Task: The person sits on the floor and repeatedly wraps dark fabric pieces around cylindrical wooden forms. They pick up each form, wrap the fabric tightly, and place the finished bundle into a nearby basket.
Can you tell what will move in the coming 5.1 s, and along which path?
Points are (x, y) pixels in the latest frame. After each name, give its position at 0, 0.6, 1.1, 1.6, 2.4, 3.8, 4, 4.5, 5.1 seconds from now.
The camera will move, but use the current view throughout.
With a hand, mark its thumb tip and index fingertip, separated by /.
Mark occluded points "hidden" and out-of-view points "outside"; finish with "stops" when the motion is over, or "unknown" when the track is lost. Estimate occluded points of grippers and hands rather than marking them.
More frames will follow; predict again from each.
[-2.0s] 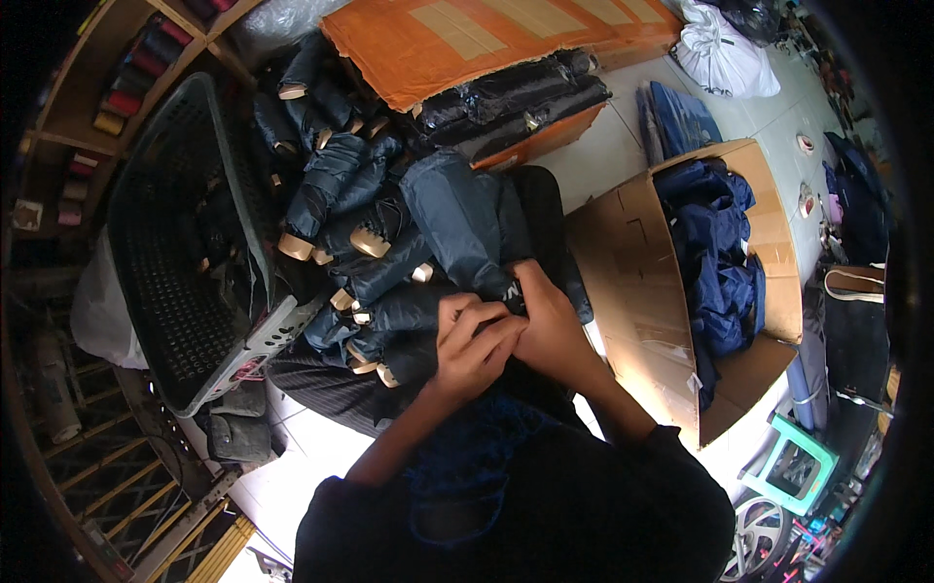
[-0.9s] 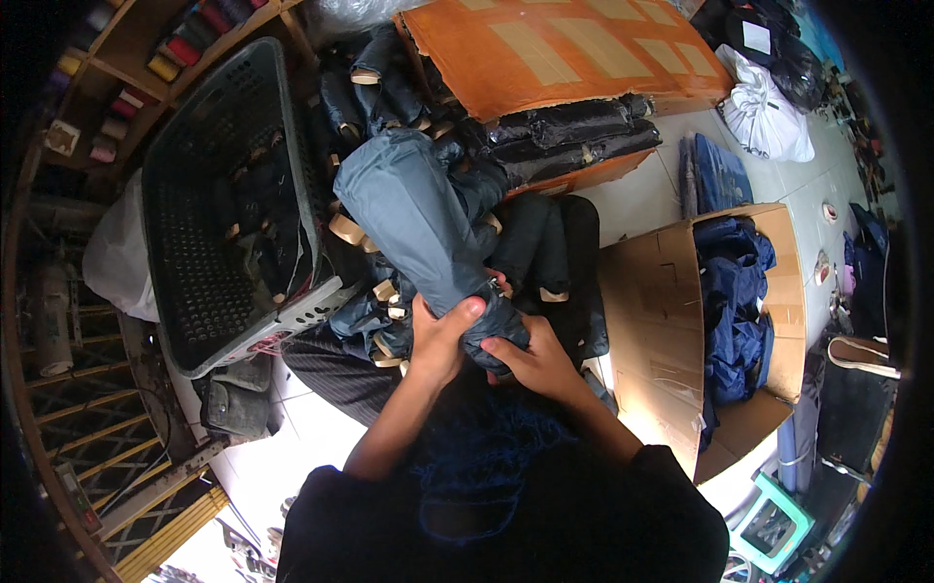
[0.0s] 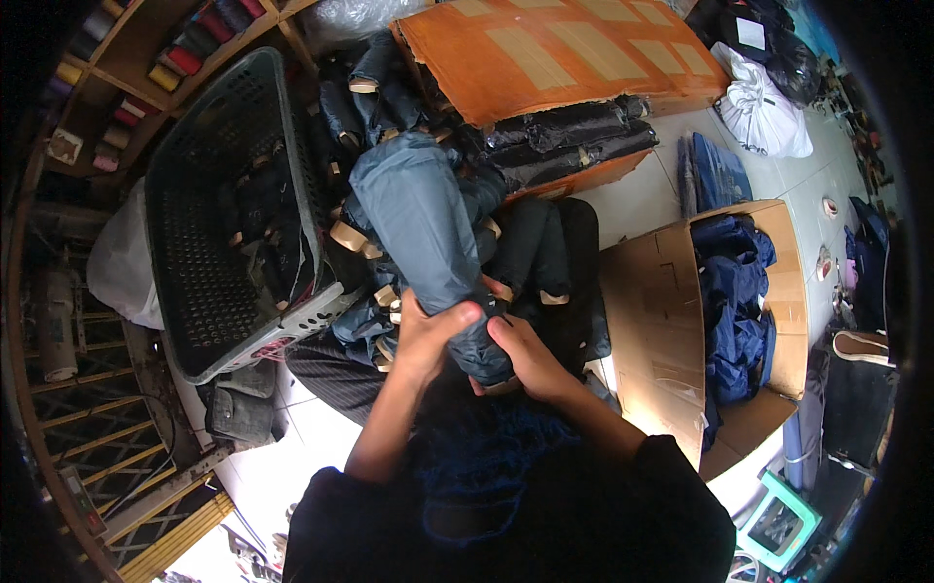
blue-gray fabric umbrella sleeve: (420, 224) (403, 212) (375, 266) (372, 294) (325, 410) stops
folded dark umbrella with tan handle: (480, 347) (467, 335) (455, 351) hidden hidden hidden hidden hidden hidden
folded dark umbrella with tan handle: hidden hidden hidden hidden (448, 319) (427, 332) (439, 356) (495, 335) (553, 361)
blue-gray fabric umbrella sleeve: hidden hidden hidden hidden hidden (601, 339) (583, 303) (506, 263) (510, 283)
left hand: (475, 310)/(476, 274) (469, 293)/(469, 266) (434, 334)/(448, 284) (418, 341)/(404, 322) (338, 413)/(321, 424) (425, 345)/(442, 310) (441, 375)/(458, 310) (483, 370)/(472, 324) (492, 324)/(487, 301)
right hand: (486, 323)/(461, 327) (477, 330)/(463, 338) (449, 330)/(443, 329) (414, 342)/(407, 341) (459, 217)/(420, 201) (610, 372)/(614, 358) (571, 347)/(563, 328) (493, 360)/(519, 297) (568, 384)/(529, 346)

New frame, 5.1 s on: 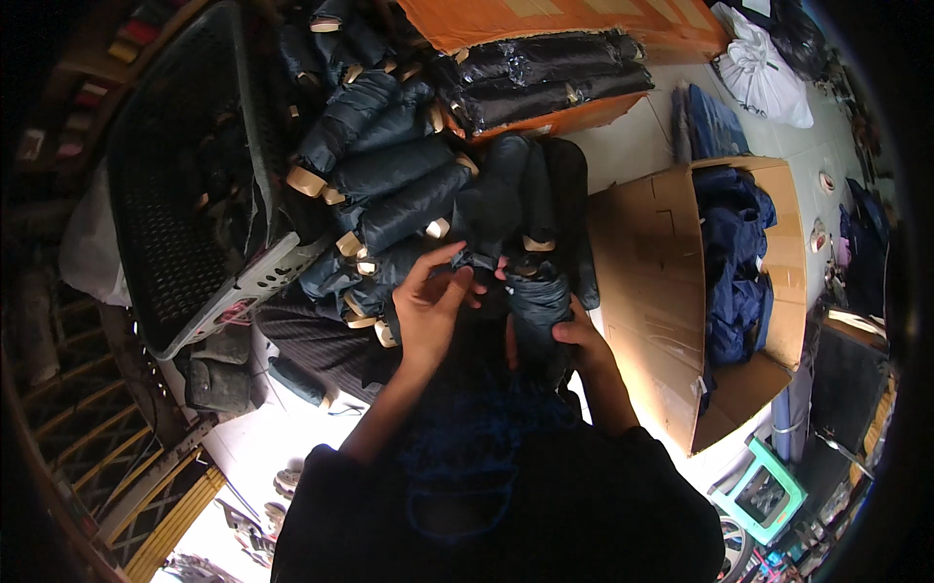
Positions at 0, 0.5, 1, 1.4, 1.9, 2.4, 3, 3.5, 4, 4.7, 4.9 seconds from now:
folded dark umbrella with tan handle: (539, 313) (537, 309) (535, 315) (539, 302) (532, 293) (501, 295) (479, 290) (481, 313) (495, 326) (482, 322) (480, 323)
blue-gray fabric umbrella sleeve: (489, 226) (499, 218) (511, 220) (473, 222) (489, 201) (439, 224) (409, 226) (441, 212) (494, 223) (492, 232) (490, 232)
left hand: (469, 271)/(463, 246) (491, 287)/(481, 270) (497, 277)/(497, 269) (498, 304)/(504, 295) (491, 287)/(492, 274) (460, 279)/(444, 256) (431, 267)/(458, 241) (422, 269)/(447, 260) (478, 304)/(482, 275) (468, 313)/(473, 289) (470, 310)/(464, 281)
right hand: (555, 340)/(511, 297) (550, 352)/(512, 294) (531, 360)/(530, 268) (520, 337)/(538, 258) (511, 321)/(540, 251) (489, 323)/(515, 257) (464, 315)/(490, 244) (477, 304)/(493, 260) (504, 311)/(503, 276) (491, 325)/(480, 294) (488, 316)/(480, 289)

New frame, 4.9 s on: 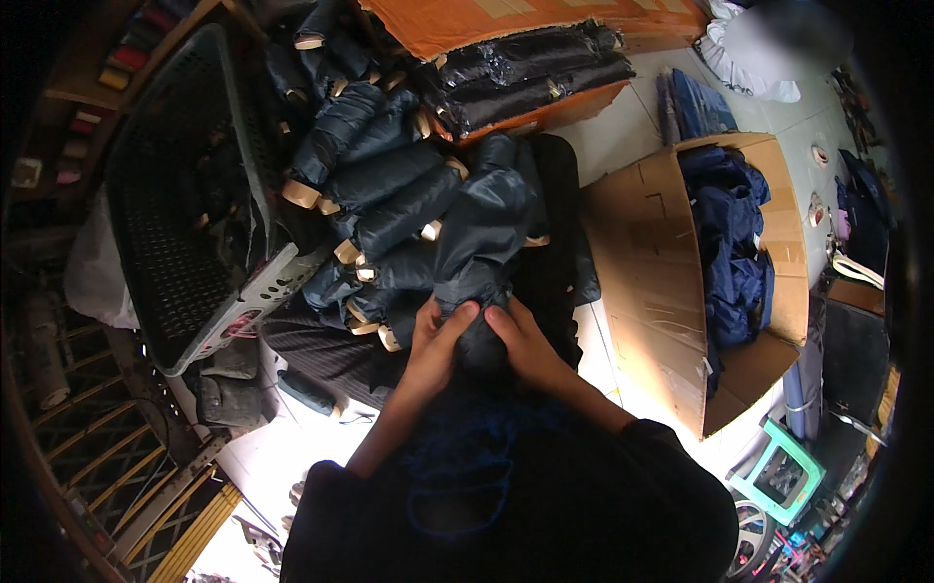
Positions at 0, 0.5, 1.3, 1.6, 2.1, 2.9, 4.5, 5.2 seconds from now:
folded dark umbrella with tan handle: (480, 321) (481, 303) (477, 283) (459, 302) (451, 303) (448, 326) hidden hidden
blue-gray fabric umbrella sleeve: (483, 230) (462, 205) (432, 192) (416, 208) (403, 227) (380, 241) (366, 255) (284, 409)
left hand: (468, 308)/(461, 280) (447, 297)/(442, 289) (460, 295)/(455, 291) (422, 291)/(406, 243) (438, 276)/(438, 246) (441, 299)/(451, 251) (441, 288)/(399, 242) (302, 397)/(285, 416)
right hand: (486, 312)/(478, 288) (486, 297)/(487, 258) (473, 294)/(483, 241) (459, 316)/(465, 259) (453, 302)/(451, 265) (441, 308)/(437, 278) (420, 298)/(418, 277) (585, 286)/(593, 273)

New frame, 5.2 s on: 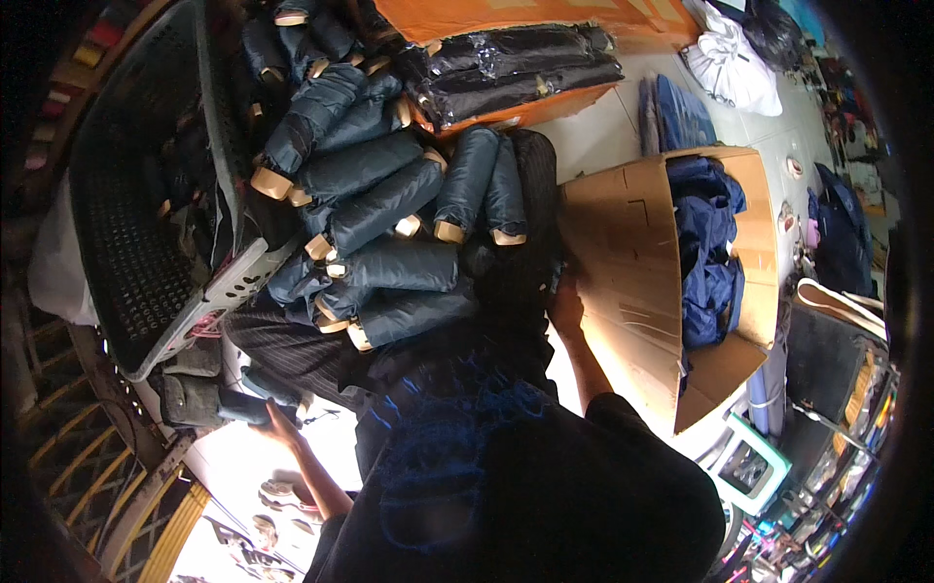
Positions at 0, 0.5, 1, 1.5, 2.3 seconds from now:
blue-gray fabric umbrella sleeve: (248, 408) (257, 382) (259, 398) stops
folded dark umbrella with tan handle: (308, 125) (308, 125) (308, 125) (378, 99) (434, 344)
blue-gray fabric umbrella sleeve: (558, 280) (570, 223) (321, 309) (346, 291) (338, 292)
left hand: (266, 395)/(249, 414) (269, 371)/(250, 370) (298, 346)/(288, 342) (401, 339)/(371, 310) (376, 338)/(371, 325)
right hand: (554, 281)/(562, 269) (579, 269)/(580, 266) (344, 144)/(375, 117) (380, 74)/(379, 72) (452, 364)/(415, 310)

